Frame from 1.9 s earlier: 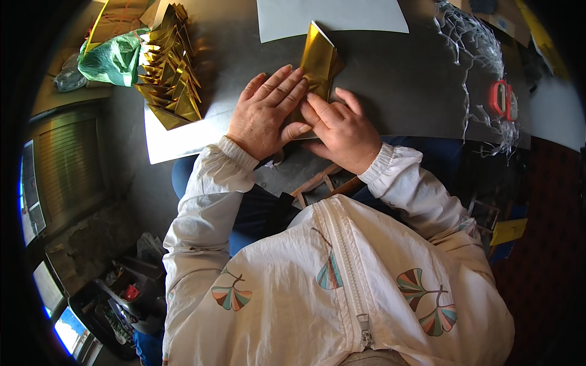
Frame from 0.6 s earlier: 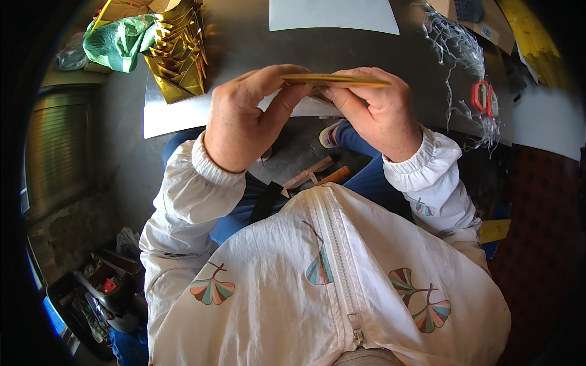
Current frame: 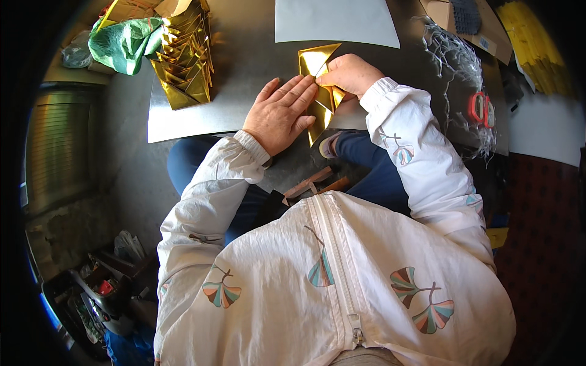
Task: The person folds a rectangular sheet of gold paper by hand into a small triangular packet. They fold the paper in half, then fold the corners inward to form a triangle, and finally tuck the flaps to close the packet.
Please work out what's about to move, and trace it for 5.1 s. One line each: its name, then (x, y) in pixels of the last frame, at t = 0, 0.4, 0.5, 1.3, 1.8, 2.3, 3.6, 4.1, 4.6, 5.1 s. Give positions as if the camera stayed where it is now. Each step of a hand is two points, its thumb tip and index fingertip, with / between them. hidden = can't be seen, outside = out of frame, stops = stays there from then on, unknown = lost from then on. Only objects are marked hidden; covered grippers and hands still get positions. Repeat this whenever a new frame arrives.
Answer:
folded gold paper packet: (319, 89) (320, 89) (320, 89) (317, 75) (318, 75) (319, 73) (315, 73) stops
left hand: (314, 117)/(313, 82) (321, 148)/(314, 85) (317, 152)/(315, 87) (306, 107)/(307, 89) (306, 85)/(304, 60) (306, 83)/(308, 64) (305, 101)/(299, 94) (304, 96)/(300, 95) (303, 99)/(300, 98) (298, 99)/(296, 97)
right hand: (318, 80)/(323, 82) (327, 132)/(320, 101) (328, 138)/(319, 107) (331, 101)/(331, 103) (334, 87)/(336, 82) (332, 88)/(330, 83) (327, 76)/(329, 74) (325, 76)/(329, 75) (347, 101)/(347, 92) (332, 102)/(339, 100)

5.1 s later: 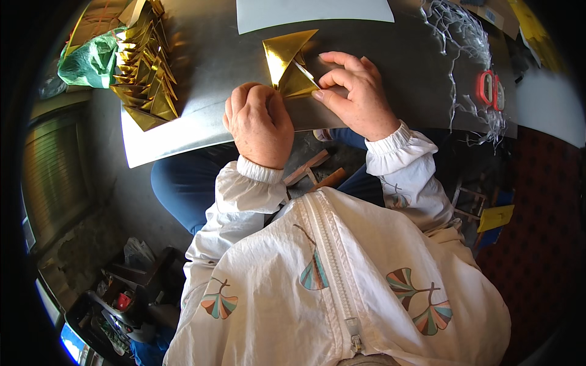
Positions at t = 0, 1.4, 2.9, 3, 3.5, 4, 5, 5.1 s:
left hand: (275, 96)/(273, 94) (306, 113)/(298, 80) (325, 147)/(304, 96) (325, 148)/(305, 97) (325, 146)/(305, 98) (328, 141)/(308, 91) (327, 147)/(302, 94) (326, 146)/(300, 95)
right hand: (316, 94)/(325, 90) (315, 83)/(322, 88) (341, 101)/(338, 89) (341, 101)/(338, 90) (339, 102)/(336, 90) (328, 98)/(330, 93) (322, 92)/(328, 92) (322, 92)/(328, 92)

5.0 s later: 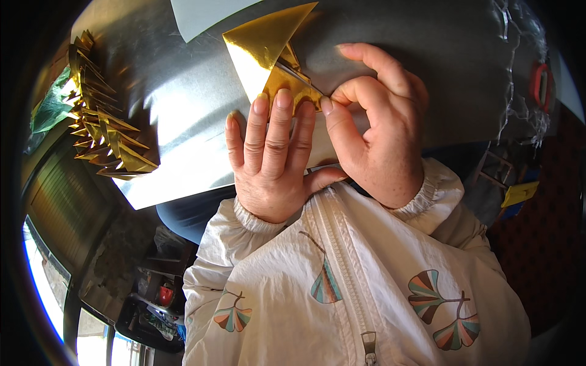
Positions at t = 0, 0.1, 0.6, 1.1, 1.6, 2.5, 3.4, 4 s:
folded gold paper packet: (274, 62) (273, 62) (272, 61) (274, 56) (265, 54) (269, 67) (278, 85) (294, 154)
left hand: (347, 170)/(306, 100) (346, 167)/(304, 100) (351, 158)/(305, 93) (349, 155)/(304, 88) (319, 147)/(291, 90) (319, 134)/(279, 84) (305, 131)/(285, 100) (238, 184)/(262, 153)
right hand: (335, 103)/(344, 105) (335, 102)/(344, 104) (346, 135)/(331, 110) (339, 122)/(340, 82) (304, 135)/(290, 87) (323, 131)/(312, 88) (341, 135)/(341, 86) (326, 146)/(305, 122)

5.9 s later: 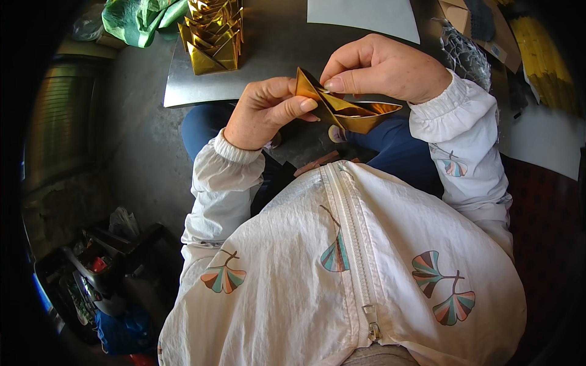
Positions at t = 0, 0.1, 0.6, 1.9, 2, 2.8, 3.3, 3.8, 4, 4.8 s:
folded gold paper packet: (341, 109) (341, 109) (343, 113) (347, 119) (347, 120) (348, 125) stops
left hand: (307, 102)/(320, 94) (308, 101)/(321, 95) (313, 100)/(323, 99) (322, 104)/(330, 102) (321, 105)/(331, 104) (320, 109)/(330, 106) (321, 110)/(332, 107) (320, 110)/(331, 107) (321, 107)/(331, 105) (331, 96)/(335, 105)
right hand: (327, 87)/(323, 94) (326, 89)/(323, 94) (329, 90)/(323, 97) (337, 94)/(332, 99) (337, 94)/(331, 100) (343, 104)/(338, 103) (345, 105)/(343, 109) (338, 102)/(334, 106) (339, 103)/(336, 104) (344, 113)/(334, 108)

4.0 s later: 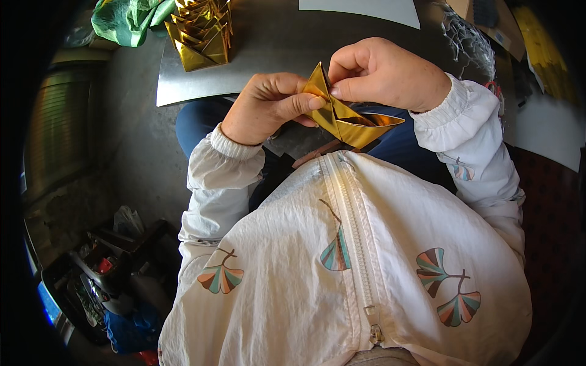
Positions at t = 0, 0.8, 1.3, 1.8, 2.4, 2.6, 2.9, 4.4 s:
folded gold paper packet: (342, 116) (342, 117) (339, 113) (342, 113) (344, 110) (344, 108) (346, 112) (342, 104)
left hand: (314, 99)/(325, 96) (325, 86)/(329, 96) (322, 83)/(327, 91) (325, 82)/(330, 92) (326, 79)/(332, 89) (328, 78)/(332, 90) (327, 83)/(336, 91) (316, 78)/(328, 87)
right hand: (334, 94)/(330, 94) (339, 104)/(329, 99) (336, 86)/(330, 95) (337, 82)/(332, 93) (342, 82)/(338, 91) (342, 82)/(338, 89) (343, 85)/(335, 89) (337, 79)/(332, 89)

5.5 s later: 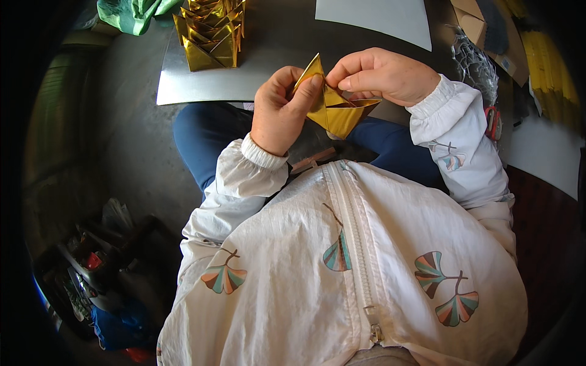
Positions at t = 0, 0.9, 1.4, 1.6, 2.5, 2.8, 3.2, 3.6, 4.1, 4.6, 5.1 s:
folded gold paper packet: (332, 105) (261, 79) (240, 75) (214, 71) (218, 56) (222, 51) (219, 45) (221, 49) (219, 46) (215, 31) (213, 54)
white-backed rectangular paper sheet: (375, 14) (375, 14) (375, 14) (375, 14) (375, 14) (375, 14) (375, 14) (375, 14) outside (384, 53) (393, 90)
left hand: (318, 80)/(318, 86) (257, 75)/(263, 80) (240, 79)/(234, 71) (214, 77)/(195, 65) (224, 72)/(215, 56) (226, 73)/(213, 54) (220, 74)/(201, 53) (217, 65)/(205, 44) (218, 63)/(202, 42) (227, 55)/(201, 35) (309, 125)/(309, 80)
right hand: (336, 93)/(326, 92) (266, 69)/(273, 70) (238, 72)/(245, 68) (216, 64)/(221, 60) (247, 89)/(240, 63) (245, 98)/(235, 72) (242, 103)/(229, 76) (234, 114)/(228, 78) (324, 38)/(344, 7) (332, 107)/(356, 71) (359, 106)/(364, 107)

